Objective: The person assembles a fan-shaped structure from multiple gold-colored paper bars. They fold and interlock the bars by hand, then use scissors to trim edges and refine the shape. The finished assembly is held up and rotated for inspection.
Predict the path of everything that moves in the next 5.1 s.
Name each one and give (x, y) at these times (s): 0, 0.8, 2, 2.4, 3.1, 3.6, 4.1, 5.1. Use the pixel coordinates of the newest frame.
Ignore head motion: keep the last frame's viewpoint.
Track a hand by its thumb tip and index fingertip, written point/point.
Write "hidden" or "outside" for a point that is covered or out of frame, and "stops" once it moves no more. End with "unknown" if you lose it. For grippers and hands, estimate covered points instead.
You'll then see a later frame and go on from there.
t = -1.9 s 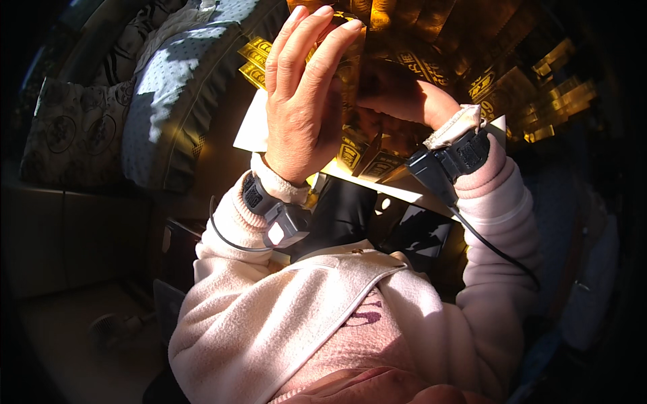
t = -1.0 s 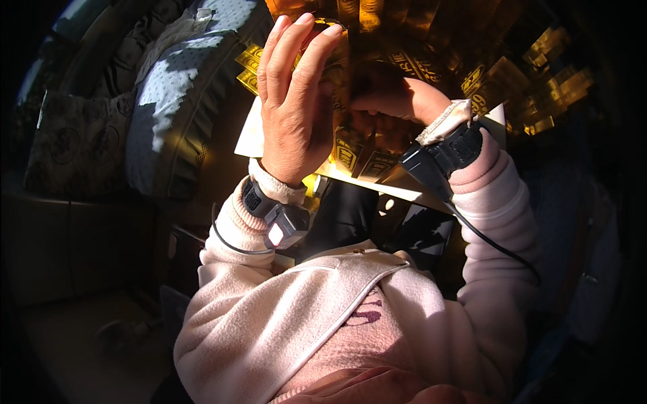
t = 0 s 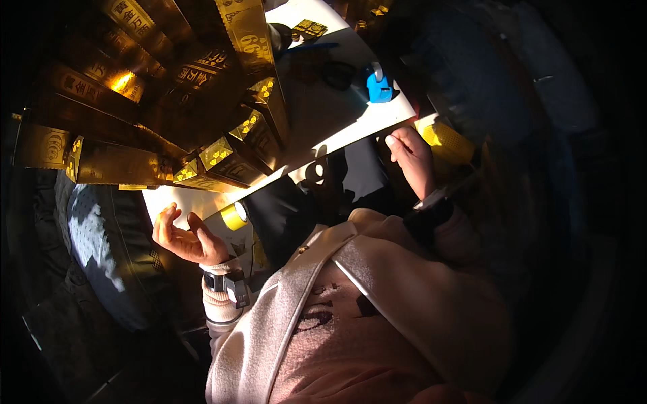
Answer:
left hand: (190, 216)/(165, 210) (265, 198)/(267, 188) (231, 340)/(224, 337) (214, 317)/(202, 317) (219, 322)/(215, 317) (229, 322)/(225, 319) (232, 325)/(228, 323) unknown
right hand: (389, 139)/(391, 143) (444, 237)/(447, 239) (318, 138)/(311, 129) (312, 146)/(312, 141) (345, 149)/(341, 140) (367, 135)/(367, 129) (385, 111)/(387, 109) outside

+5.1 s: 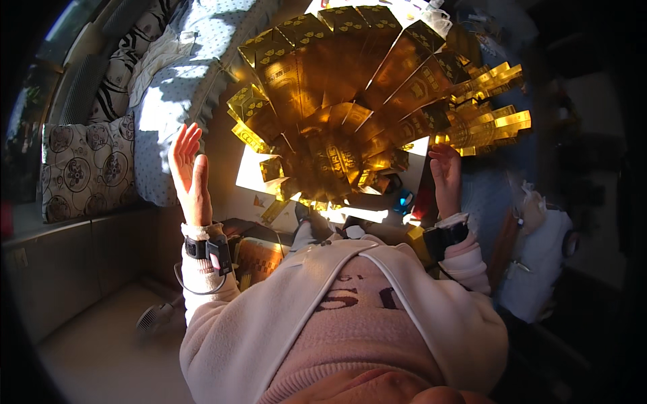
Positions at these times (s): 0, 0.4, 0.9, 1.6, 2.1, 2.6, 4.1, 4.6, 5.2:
large fan-shaped gold paper bar assembly: (339, 116) (328, 110) (326, 106) (331, 110) (335, 112) (339, 115) (337, 115) (336, 115) (329, 117)
left hand: (210, 155)/(186, 127) (283, 132)/(241, 100) (272, 105)/(253, 83) (273, 111)/(254, 88) (282, 122)/(269, 112) (282, 130)/(270, 113) (272, 127)/(259, 111) (276, 130)/(260, 115) (271, 140)/(254, 122)
right hand: (432, 162)/(438, 147) (387, 147)/(429, 117) (387, 126)/(410, 117) (393, 138)/(413, 135) (397, 136)/(417, 135) (395, 142)/(414, 141) (395, 136)/(411, 124) (395, 138)/(410, 131) (393, 140)/(408, 120)

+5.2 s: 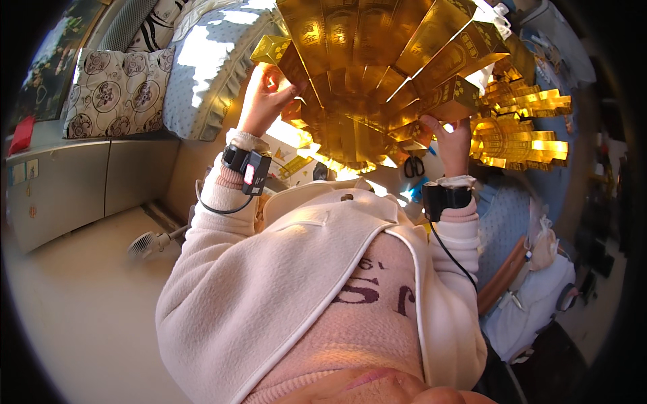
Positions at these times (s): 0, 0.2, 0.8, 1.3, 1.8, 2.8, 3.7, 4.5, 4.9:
large fan-shaped gold paper bar assembly: (364, 81) (366, 82) (366, 82) (365, 82) (364, 82) (365, 73) (363, 77) (375, 67) (387, 70)
left hand: (298, 84)/(286, 65) (300, 86)/(289, 64) (299, 85)/(286, 69) (298, 83)/(285, 69) (292, 83)/(265, 60) (435, 106)/(466, 95) (440, 109)/(467, 95) (433, 103)/(463, 90) (425, 102)/(453, 85)
right hand: (423, 116)/(443, 102) (423, 118)/(441, 103) (424, 120)/(437, 104) (424, 119)/(437, 103) (423, 120)/(436, 103) (417, 124)/(429, 94) (419, 124)/(423, 94) (417, 119)/(421, 93) (411, 119)/(414, 94)

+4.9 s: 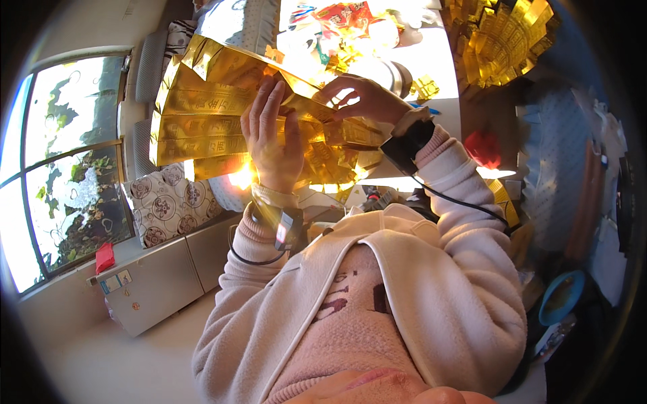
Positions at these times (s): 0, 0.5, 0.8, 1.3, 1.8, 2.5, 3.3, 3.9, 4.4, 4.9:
large fan-shaped gold paper bar assembly: (253, 116) (258, 119) (258, 121) (288, 125) (300, 126) (304, 124) (280, 129) (273, 109) (263, 109) (260, 115)
left hand: (290, 114)/(283, 84) (288, 113)/(278, 85) (289, 115)/(279, 85) (294, 114)/(278, 84) (286, 117)/(264, 87) (294, 114)/(269, 81) (299, 115)/(278, 81) (299, 120)/(274, 92) (308, 119)/(278, 93) (310, 120)/(282, 94)
right hand: (335, 117)/(322, 94) (332, 117)/(321, 94) (332, 117)/(319, 93) (446, 131)/(448, 128) (437, 169)/(440, 170) (441, 178)/(442, 182) (446, 174)/(447, 176) (425, 191)/(426, 188) (372, 112)/(371, 112) (342, 111)/(342, 111)

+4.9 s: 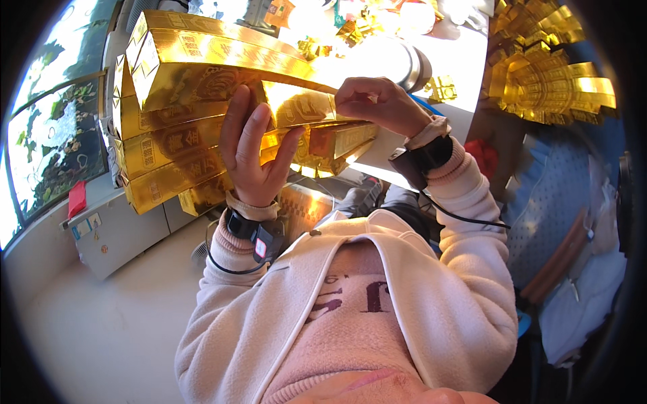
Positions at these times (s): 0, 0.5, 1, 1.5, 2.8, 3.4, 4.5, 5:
large fan-shaped gold paper bar assembly: (238, 106) (239, 107) (254, 111) (271, 121) (278, 134) (262, 118) (240, 107) (239, 107)
left hand: (297, 127)/(264, 101) (299, 127)/(259, 103) (294, 127)/(250, 103) (295, 122)/(244, 92) (288, 114)/(238, 88) (295, 119)/(252, 93) (297, 126)/(262, 103) (298, 124)/(264, 98)
right hand: (341, 111)/(341, 110) (331, 108)/(340, 105) (382, 110)/(387, 112) (433, 169)/(435, 171) (424, 176)/(422, 179) (400, 160)/(401, 159) (331, 104)/(341, 97) (327, 106)/(337, 102)

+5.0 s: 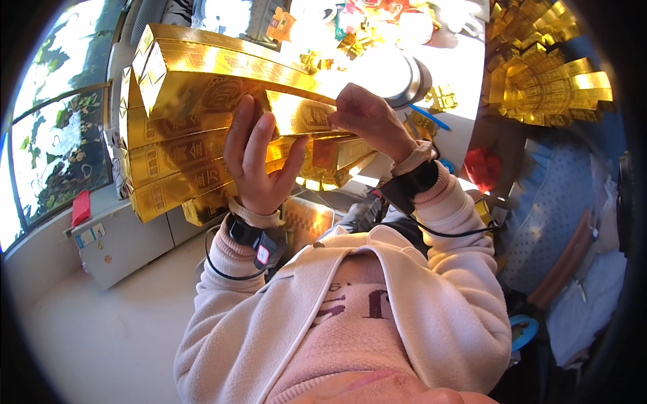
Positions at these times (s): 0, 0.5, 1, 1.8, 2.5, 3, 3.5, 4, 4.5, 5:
large fan-shaped gold paper bar assembly: (243, 119) (243, 119) (251, 118) (270, 113) (260, 120) (243, 139) (248, 150) (260, 161) (259, 159) (276, 167)
left hand: (301, 136)/(267, 110) (302, 138)/(266, 108) (289, 202)/(278, 191) (259, 154)/(258, 147) (235, 146)/(239, 138) (187, 237)/(175, 231) (203, 271)/(123, 236) (210, 196)/(150, 174) (215, 190)/(148, 171) (215, 187)/(148, 169)
right hand: (330, 118)/(339, 114) (352, 107)/(345, 98) (366, 130)/(352, 105) (362, 150)/(357, 125) (347, 185)/(345, 165) (331, 169)/(343, 144) (317, 178)/(330, 143) (311, 172)/(321, 143) (310, 168)/(318, 140) (392, 147)/(393, 139)

